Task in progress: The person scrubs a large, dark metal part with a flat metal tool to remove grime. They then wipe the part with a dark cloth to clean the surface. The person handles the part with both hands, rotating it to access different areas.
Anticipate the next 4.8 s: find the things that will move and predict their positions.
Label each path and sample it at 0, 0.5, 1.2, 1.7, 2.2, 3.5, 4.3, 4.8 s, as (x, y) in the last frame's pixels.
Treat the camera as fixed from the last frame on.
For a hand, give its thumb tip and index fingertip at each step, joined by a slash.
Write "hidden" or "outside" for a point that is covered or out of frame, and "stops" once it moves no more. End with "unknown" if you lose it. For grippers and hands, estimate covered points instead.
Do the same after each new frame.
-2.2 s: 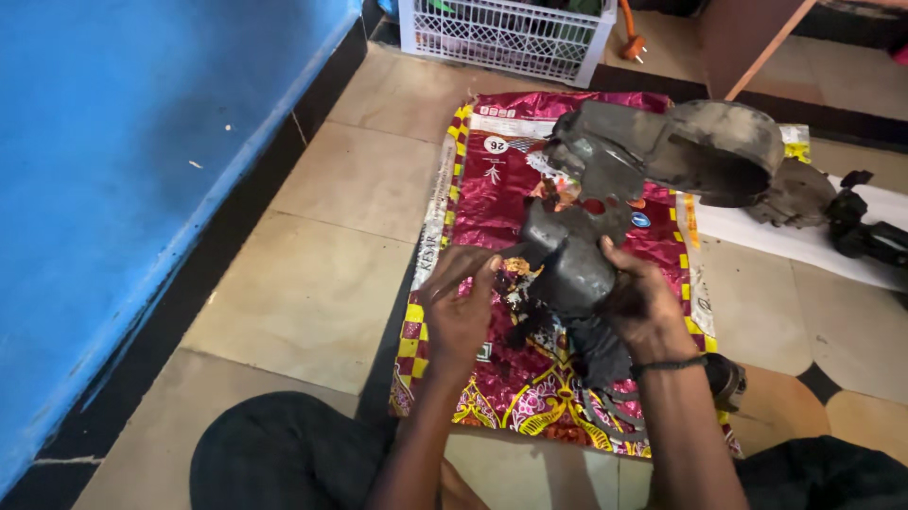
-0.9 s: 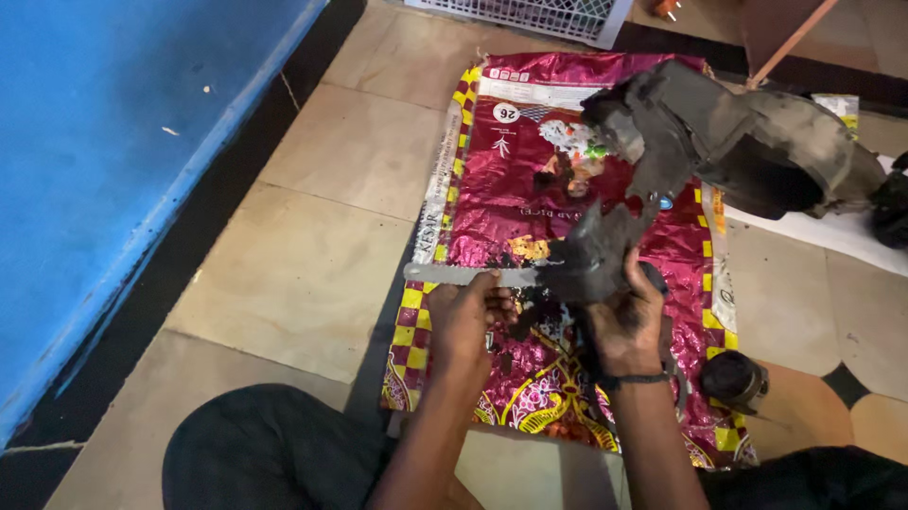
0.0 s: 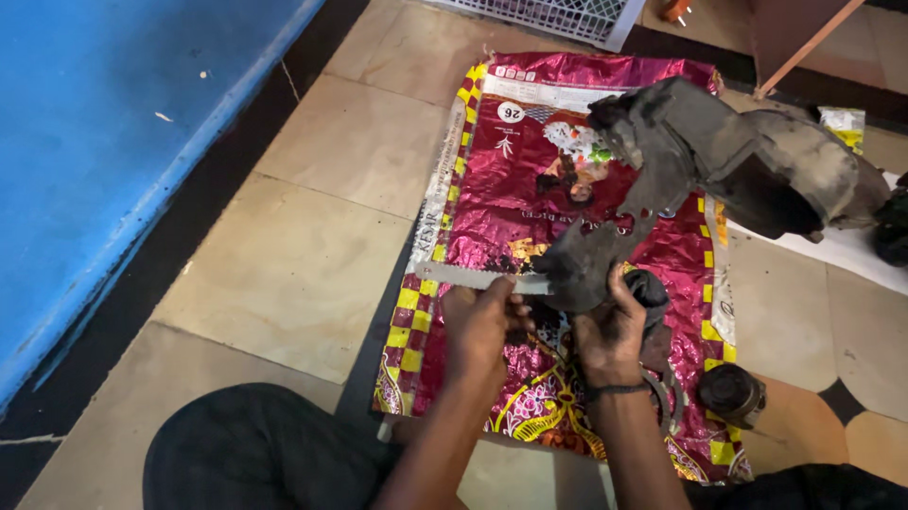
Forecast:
large dark grimy engine cover: (688, 170) (689, 171) (682, 171) (675, 176) (653, 175) (670, 171) stops
flat metal saw blade: (482, 279) (477, 285) (474, 280) (473, 278) (462, 294) (494, 261) (532, 279) (515, 265)
left hand: (509, 278)/(517, 286) (500, 283)/(508, 287) (497, 276)/(502, 282) (492, 275)/(500, 286) (482, 289)/(486, 297) (532, 259)/(535, 251) (526, 292)/(547, 263) (537, 271)/(539, 261)
right hand: (619, 270)/(602, 247) (618, 271)/(605, 248) (615, 273)/(599, 248) (600, 273)/(584, 255) (583, 277)/(571, 263) (613, 267)/(589, 255) stops

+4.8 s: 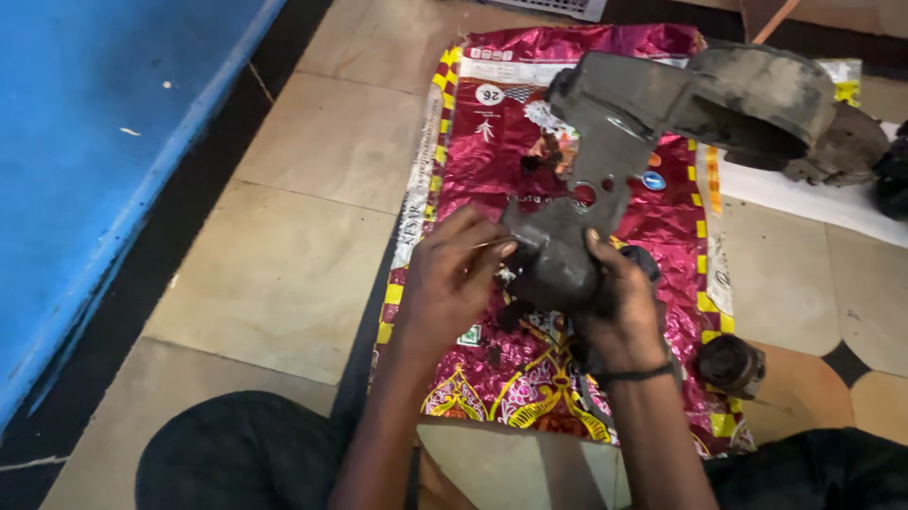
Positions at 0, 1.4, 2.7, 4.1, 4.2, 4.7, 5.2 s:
large dark grimy engine cover: (643, 135) (653, 142) (638, 153) (629, 83) (625, 79) (630, 80) (618, 74)
flat metal saw blade: (482, 248) (475, 245) (479, 282) (479, 177) (489, 184) (468, 248) (423, 213)
dark cloth rag: (617, 297) (611, 311) (590, 328) stops
left hand: (505, 252)/(506, 241) (508, 255)/(506, 259) (493, 281)/(492, 278) (491, 187)/(498, 196) (504, 194)/(502, 201) (487, 247)/(488, 246) (448, 206)/(444, 201)
right hand: (594, 235)/(571, 227) (625, 299)/(639, 266) (556, 276)/(572, 243) (558, 217)/(569, 169) (557, 211)/(564, 163) (563, 183)/(559, 172) (556, 150)/(538, 143)

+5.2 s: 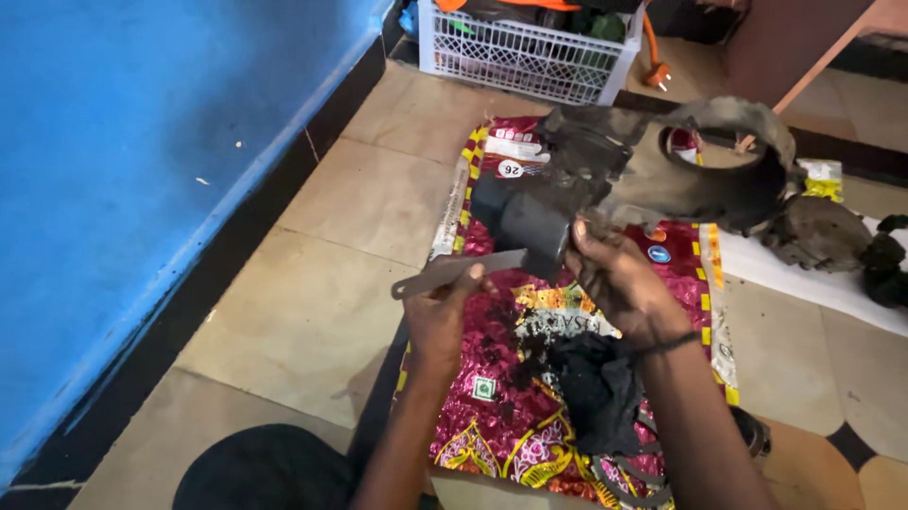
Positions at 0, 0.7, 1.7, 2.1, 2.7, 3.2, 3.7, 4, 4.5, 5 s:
large dark grimy engine cover: (631, 170) (634, 176) (629, 177) (629, 183) (641, 194) (643, 183) (650, 172) (664, 155) (668, 180) (538, 179)
flat metal saw blade: (458, 273) (473, 253) (476, 250) (445, 250) (503, 269) (493, 264) (430, 256) (414, 250) (404, 252) (448, 287)
left hand: (480, 269)/(477, 264) (494, 249)/(492, 254) (495, 249)/(497, 250) (463, 248)/(468, 252) (522, 276)/(520, 277) (513, 269)/(511, 274) (448, 247)/(446, 251) (432, 245)/(432, 250) (422, 247)/(420, 248) (466, 287)/(463, 302)
right hand: (577, 228)/(561, 220) (582, 252)/(582, 210) (574, 268)/(565, 242) (561, 282)/(554, 260) (545, 325)/(544, 298) (561, 311)/(564, 290) (615, 264)/(614, 239) (650, 199)/(656, 173) (627, 266)/(627, 216) (562, 364)/(567, 317)

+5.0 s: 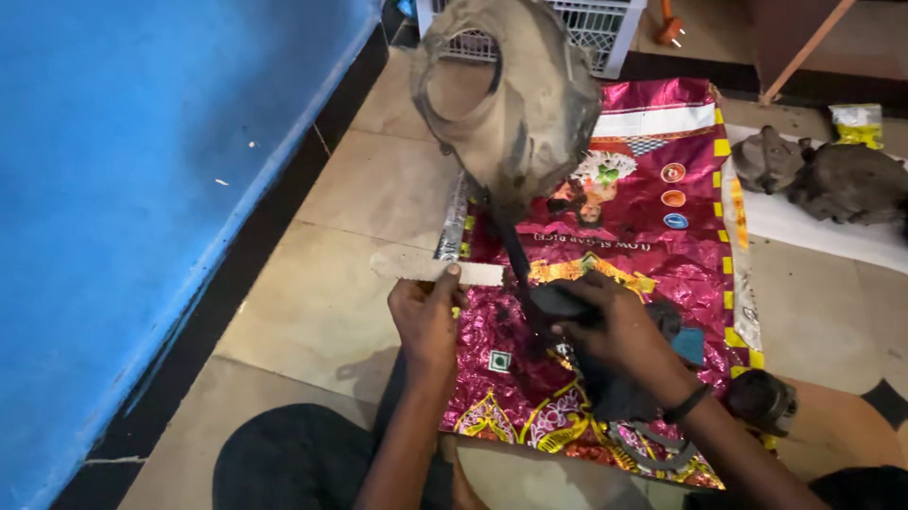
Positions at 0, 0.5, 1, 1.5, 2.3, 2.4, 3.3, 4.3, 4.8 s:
large dark grimy engine cover: (511, 156) (528, 147) (555, 147) (553, 143) (545, 160) (547, 165) (538, 166) (543, 169) (533, 160)
flat metal saw blade: (437, 269) (469, 274) (503, 286) (506, 271) (532, 277) (508, 266) (551, 293) (508, 297) (525, 295)
left hand: (454, 268)/(454, 283) (487, 273)/(492, 285) (517, 281)/(514, 289) (524, 272)/(523, 277) (543, 280)/(542, 284) (526, 273)/(526, 278) (565, 298)/(559, 297) (527, 299)/(525, 294) (545, 290)/(547, 289)
right hand: (554, 333)/(556, 288) (551, 321)/(557, 279) (565, 332)/(569, 293) (565, 325)/(572, 297) (553, 333)/(561, 310) (553, 336)/(561, 312) (559, 334)/(559, 319) (566, 319)/(566, 308) (572, 307)/(576, 288)

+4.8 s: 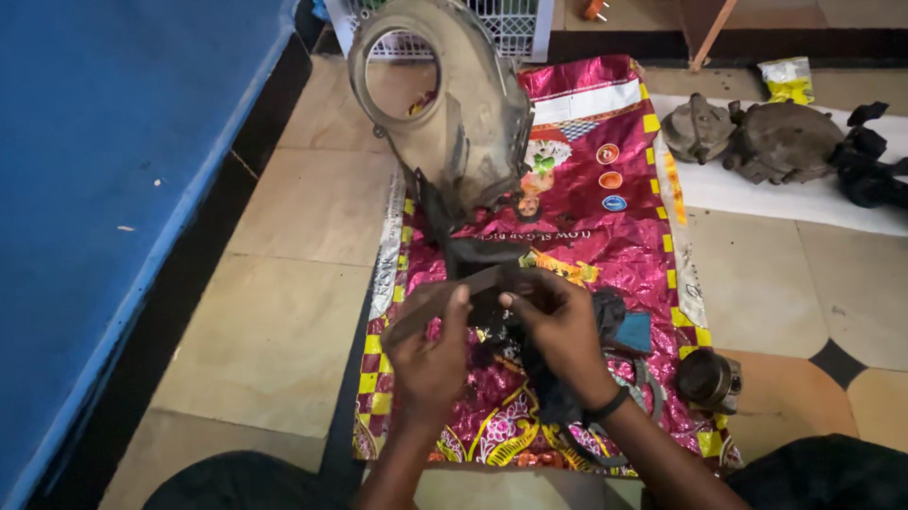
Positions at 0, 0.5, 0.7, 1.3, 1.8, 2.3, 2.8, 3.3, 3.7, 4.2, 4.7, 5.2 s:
large dark grimy engine cover: (457, 149) (454, 147) (448, 149) (443, 155) (447, 155) (438, 137) (425, 129) (427, 121) (435, 127) stops
flat metal saw blade: (440, 302) (434, 284) (455, 287) (444, 282) (440, 283) (419, 277) (388, 278) (385, 271) (458, 281) (469, 296) (475, 298) (485, 299)
dark cloth rag: (570, 361) (570, 361) (570, 361) (570, 361) (570, 361) (570, 361) (570, 361) (570, 361) (543, 351) (585, 316) (568, 285) (575, 325)
left hand: (460, 293)/(464, 292) (454, 274)/(459, 268) (478, 280)/(479, 277) (463, 273)/(465, 272) (457, 278)/(460, 276) (449, 268)/(449, 267) (401, 272)/(399, 270) (404, 264)/(402, 264) (473, 283)/(474, 288) (480, 293)/(483, 305) (484, 294)/(489, 305) (498, 297)/(505, 308)
right hand: (507, 301)/(511, 281) (508, 293)/(515, 279) (498, 296)/(500, 279) (504, 292)/(512, 272) (518, 276)/(527, 252) (520, 222)/(524, 196) (499, 139)/(500, 108) (491, 134)/(494, 112) (583, 342)/(577, 312) (653, 244)/(665, 253) (661, 217)/(673, 227) (633, 277)/(610, 292)

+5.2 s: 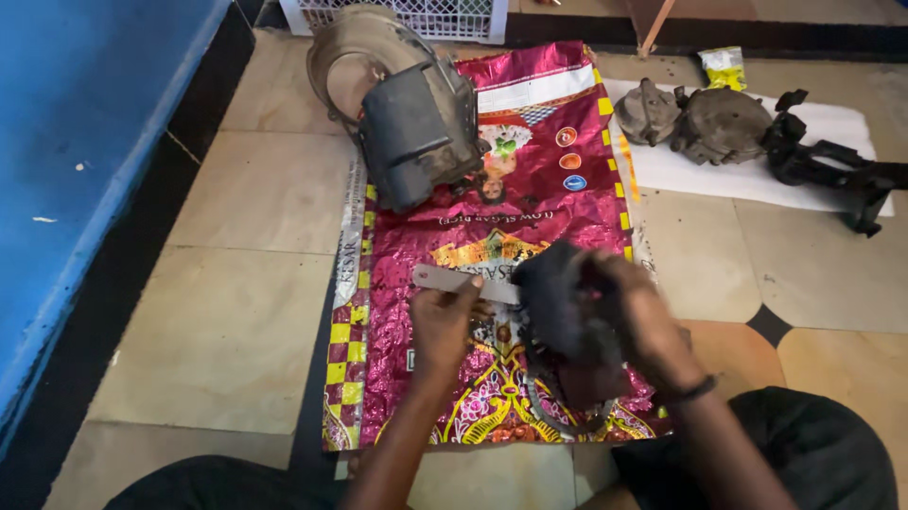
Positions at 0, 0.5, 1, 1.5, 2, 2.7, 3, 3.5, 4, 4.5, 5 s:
large dark grimy engine cover: (397, 108) (397, 108) (397, 108) (397, 108) (397, 108) (397, 108) (397, 108) (397, 98) (515, 113) (551, 192) (563, 169)
flat metal saw blade: (465, 285) (472, 279) (385, 327) (405, 336) stops
dark cloth rag: (567, 305) (562, 295) (601, 274) (645, 287) (670, 254) (655, 281) (597, 268) (511, 321) (385, 335) (546, 313) (743, 312)
left hand: (477, 281)/(484, 293) (475, 278)/(480, 275) (386, 319)/(386, 330) (585, 281)/(558, 208) (601, 242)/(572, 212) (601, 255)/(592, 209) (559, 242)/(547, 200) (502, 316)/(517, 266) (401, 302)/(392, 258) (483, 241)/(480, 192) (641, 258)/(633, 213)
right hand: (607, 258)/(586, 273) (572, 279)/(577, 263) (647, 228)/(632, 216) (636, 238)/(630, 211) (680, 196)/(711, 192) (624, 224)/(609, 225) (574, 224)/(566, 208) (406, 155)/(412, 133) (555, 34)/(549, 17) (621, 238)/(608, 182) (628, 296)/(616, 218)

